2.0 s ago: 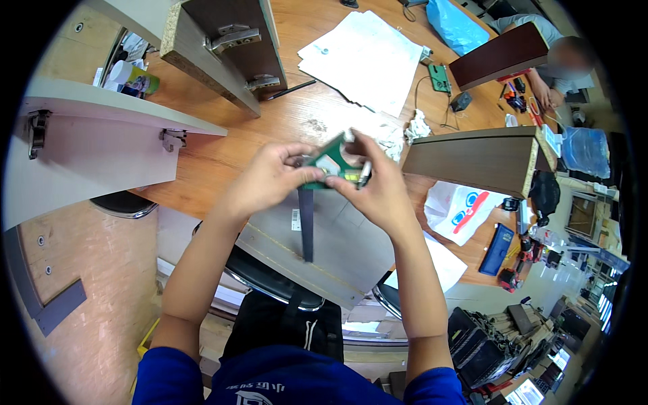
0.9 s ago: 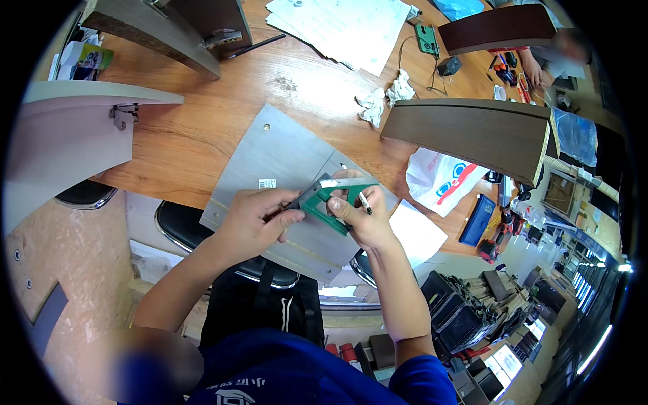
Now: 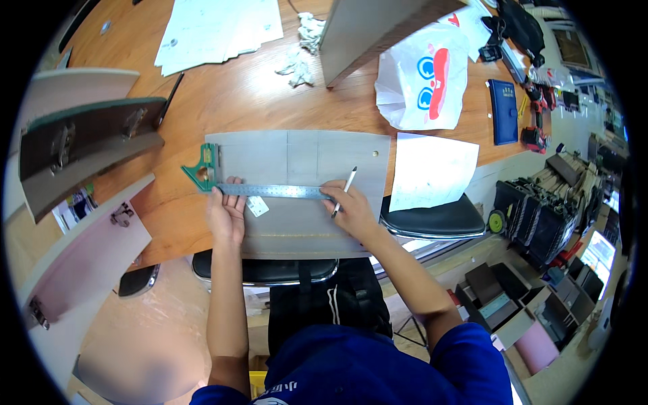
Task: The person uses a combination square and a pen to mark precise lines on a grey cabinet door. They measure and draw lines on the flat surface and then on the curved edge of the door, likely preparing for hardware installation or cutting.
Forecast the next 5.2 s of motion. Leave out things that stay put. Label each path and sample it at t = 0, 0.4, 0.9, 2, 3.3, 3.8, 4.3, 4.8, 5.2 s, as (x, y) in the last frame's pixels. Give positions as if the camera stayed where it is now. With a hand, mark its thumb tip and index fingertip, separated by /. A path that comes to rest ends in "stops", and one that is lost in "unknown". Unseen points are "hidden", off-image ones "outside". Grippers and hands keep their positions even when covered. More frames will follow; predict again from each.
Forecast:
green combination square with steel ruler: (238, 186) (244, 166) (208, 274) (213, 360) (259, 363) (190, 268) (172, 232) (166, 205) (166, 200)
white pen: (345, 190) (330, 173) (315, 169) (273, 326) (303, 336) (366, 293) (405, 247) (391, 249) (393, 256)
left hand: (211, 188)/(219, 180) (181, 178)/(194, 170) (178, 245)/(187, 249) (207, 301)/(220, 310) (261, 329)/(262, 325) (208, 268)/(209, 269) (188, 243)/(186, 249) (188, 227)/(183, 233) (188, 224)/(180, 225)
right hand: (323, 203)/(324, 190) (318, 182)/(318, 177) (311, 179)/(310, 173) (257, 334)/(252, 321) (277, 339)/(274, 330) (340, 298)/(343, 282) (388, 256)/(387, 243) (386, 262)/(377, 254) (375, 258)/(373, 252)

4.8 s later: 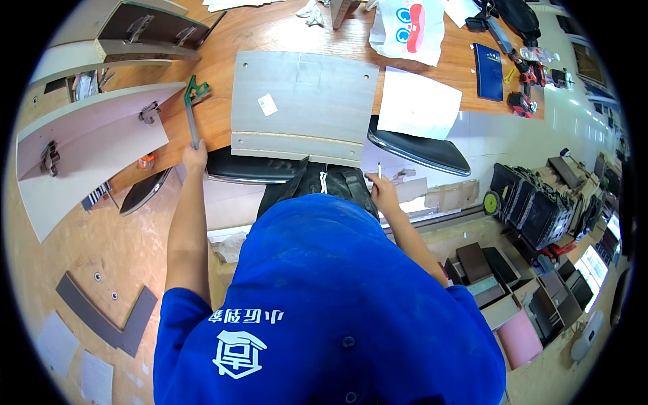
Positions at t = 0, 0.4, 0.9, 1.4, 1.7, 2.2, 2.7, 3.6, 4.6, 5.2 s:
green combination square with steel ruler: (192, 105) (193, 102) (202, 94) (200, 99) stops
white pen: (380, 172) (383, 186) hidden hidden hidden (351, 161) (356, 154) (350, 158) hidden (395, 174)
grey cabinet door panel: (304, 104) (304, 104) (304, 104) (303, 105) (307, 102) (298, 97) (297, 100) (298, 100) (292, 94) (292, 94)
left hand: (202, 139)/(196, 146) (203, 137)/(194, 139) (200, 127)/(194, 125) (208, 136)/(204, 133) (242, 139)/(232, 138) (246, 144)/(234, 144) (246, 141)/(239, 145) (245, 129)/(253, 141) (221, 173)/(213, 166) (200, 158)/(193, 155)
right hand: (375, 184)/(367, 174) (366, 185)/(365, 181) (362, 160)/(361, 160) (359, 158)/(357, 159) (360, 155)/(357, 156) (360, 150)/(360, 150) (362, 145)/(362, 143) (357, 147)/(355, 145) (370, 172)/(370, 167) (386, 177)/(392, 167)

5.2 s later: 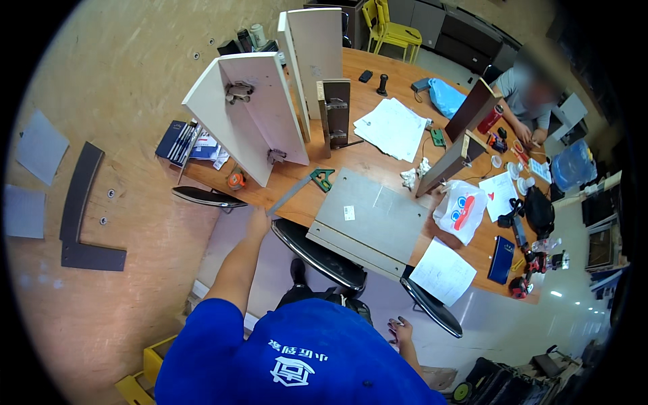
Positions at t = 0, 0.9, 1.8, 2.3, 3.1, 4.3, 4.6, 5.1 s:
green combination square with steel ruler: (307, 182) (307, 179) (212, 244) (157, 285) (193, 317) (131, 217) stops
left hand: (269, 218)/(265, 212) (291, 202)/(288, 196) (254, 380)/(266, 385) (182, 329)/(185, 336) (189, 346)/(189, 347) (131, 251)/(133, 250) stops
right hand: (391, 321)/(397, 317) (357, 297)/(360, 294) (354, 285)/(357, 288) (309, 279)/(308, 284) (218, 291)/(217, 293) (147, 204)/(148, 203) stops

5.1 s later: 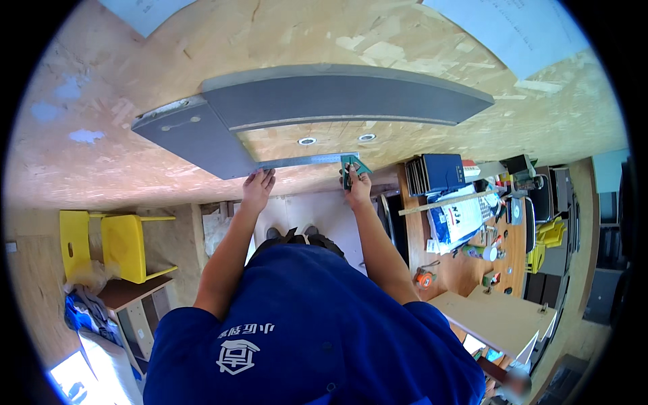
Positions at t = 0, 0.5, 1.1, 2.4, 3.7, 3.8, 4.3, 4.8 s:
green combination square with steel ruler: (329, 160) (323, 159) (324, 161) (324, 161) (325, 163) (324, 163) (323, 177) (313, 178)
left hand: (261, 169)/(262, 169) (255, 170)/(258, 169) (257, 170)/(259, 170) (257, 171)/(260, 170) (256, 170)/(259, 170) (255, 171)/(259, 170) (261, 161)/(267, 160) (294, 143)/(298, 147)
right hand: (351, 167)/(349, 163) (346, 167)/(344, 163) (348, 168)/(345, 165) (348, 169)/(345, 165) (347, 169)/(344, 166) (346, 170)/(343, 166) (353, 188)/(346, 186) (324, 200)/(313, 198)

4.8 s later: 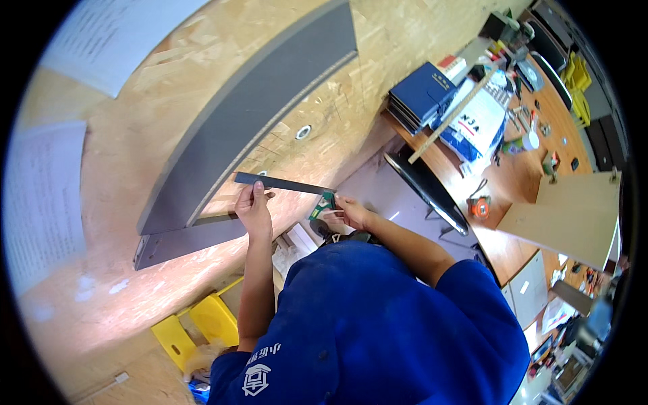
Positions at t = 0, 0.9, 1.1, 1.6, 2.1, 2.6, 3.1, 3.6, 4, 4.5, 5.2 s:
green combination square with steel ruler: (304, 189) (273, 179) (267, 178) (266, 174) (263, 175) (258, 178) (259, 172) (265, 174) (254, 186) (359, 245) (455, 314)
white pen: (332, 212) (295, 190) (288, 191) (286, 187) (281, 188) (279, 192) (279, 187) (282, 187) (278, 199) (359, 284) (439, 349)
left hand: (256, 182)/(263, 182) (230, 174)/(232, 176) (224, 175)/(227, 177) (221, 171)/(222, 174) (216, 170)/(216, 171) (214, 178)/(215, 177) (247, 178)/(248, 180) (251, 173)/(253, 179) (244, 182)/(243, 189) (361, 248)/(361, 243) (466, 314)/(466, 307)
right hand: (334, 196)/(325, 200) (282, 189)/(283, 189) (276, 187)/(278, 187) (273, 183)/(277, 183) (270, 185)/(274, 184) (268, 188)/(275, 183) (268, 184)/(274, 180) (269, 185)/(275, 182) (266, 197)/(273, 190) (349, 276)/(351, 275) (439, 343)/(440, 336)

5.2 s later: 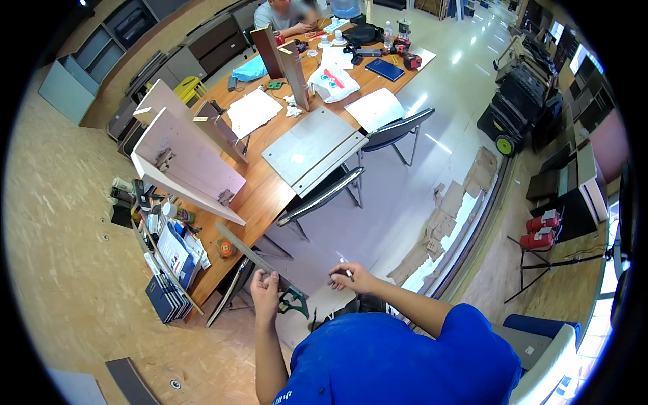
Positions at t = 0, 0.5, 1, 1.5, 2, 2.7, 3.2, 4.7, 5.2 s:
green combination square with steel ruler: (278, 283) (277, 257) (288, 180) (287, 164) (277, 165) (299, 147) (286, 153) (294, 146) (296, 149)
white pen: (346, 269) (362, 233) (361, 187) (361, 149) (357, 122) (331, 150) (318, 166) (324, 165) hidden
left hand: (275, 272)/(272, 271) (280, 245)/(281, 248) (290, 172)/(288, 174) (290, 172)/(285, 174) (274, 157)/(280, 162) (300, 140)/(292, 140) (283, 152)/(273, 150) (280, 142)/(272, 139) (281, 139)/(275, 136)
right hand: (332, 277)/(327, 276) (349, 236)/(345, 235) (347, 189)/(344, 188) (351, 153)/(348, 153) (348, 124)/(345, 126) (321, 153)/(322, 158) (309, 168)/(309, 166) (321, 172)/(318, 168) unknown

